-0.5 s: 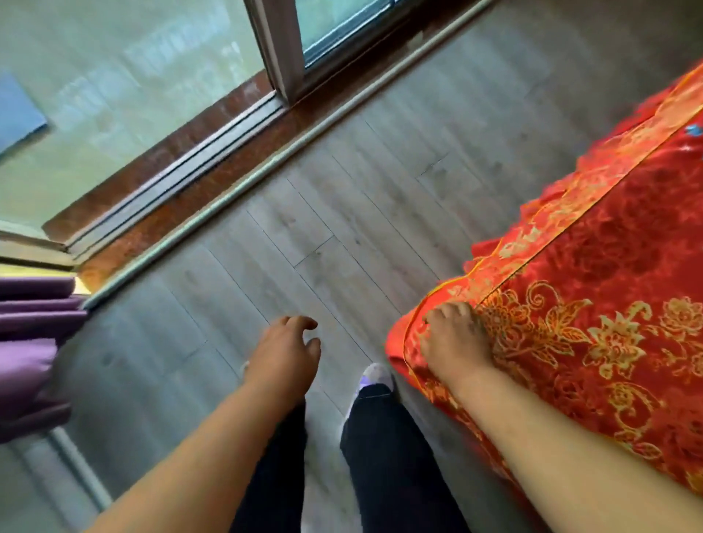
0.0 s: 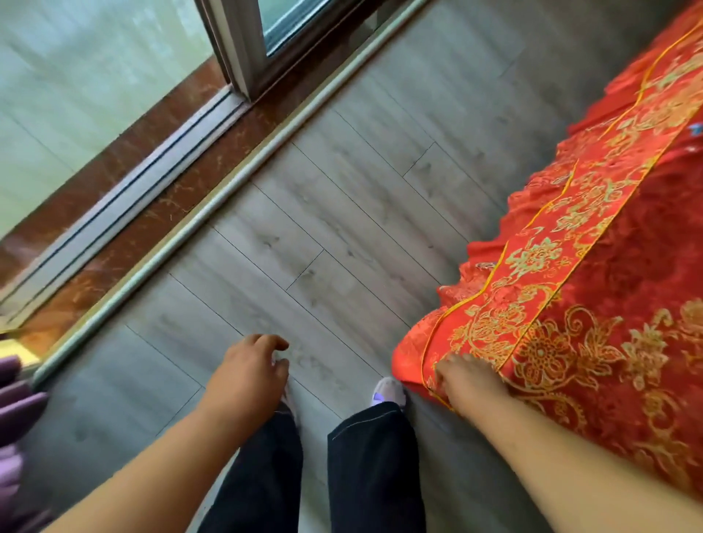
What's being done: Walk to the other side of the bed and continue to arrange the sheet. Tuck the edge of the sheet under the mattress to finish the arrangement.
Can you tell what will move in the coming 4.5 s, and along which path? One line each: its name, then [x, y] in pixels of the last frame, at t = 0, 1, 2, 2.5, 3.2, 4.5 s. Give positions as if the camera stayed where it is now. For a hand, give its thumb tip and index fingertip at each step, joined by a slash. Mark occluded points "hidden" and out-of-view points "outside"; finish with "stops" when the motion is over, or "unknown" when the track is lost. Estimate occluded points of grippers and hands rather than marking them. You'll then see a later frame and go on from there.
red floral bed sheet: [610, 286] [644, 326] [644, 326] [644, 326] outside outside
left hand: [280, 355]/[286, 341] [588, 28]/[584, 28] outside outside outside outside
right hand: [449, 377]/[439, 369] [650, 191]/[641, 186] outside outside outside outside

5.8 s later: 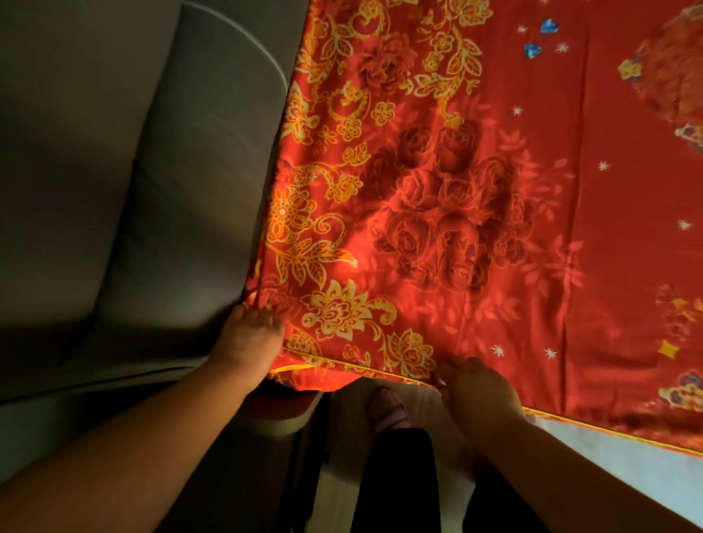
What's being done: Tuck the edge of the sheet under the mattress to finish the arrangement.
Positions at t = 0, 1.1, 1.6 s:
red floral bed sheet: [483, 203] [627, 203] [696, 221]
left hand: [266, 340]/[264, 335] [393, 372]/[397, 361] [504, 422]/[494, 398]
right hand: [440, 383]/[430, 374] [598, 416]/[583, 415] outside

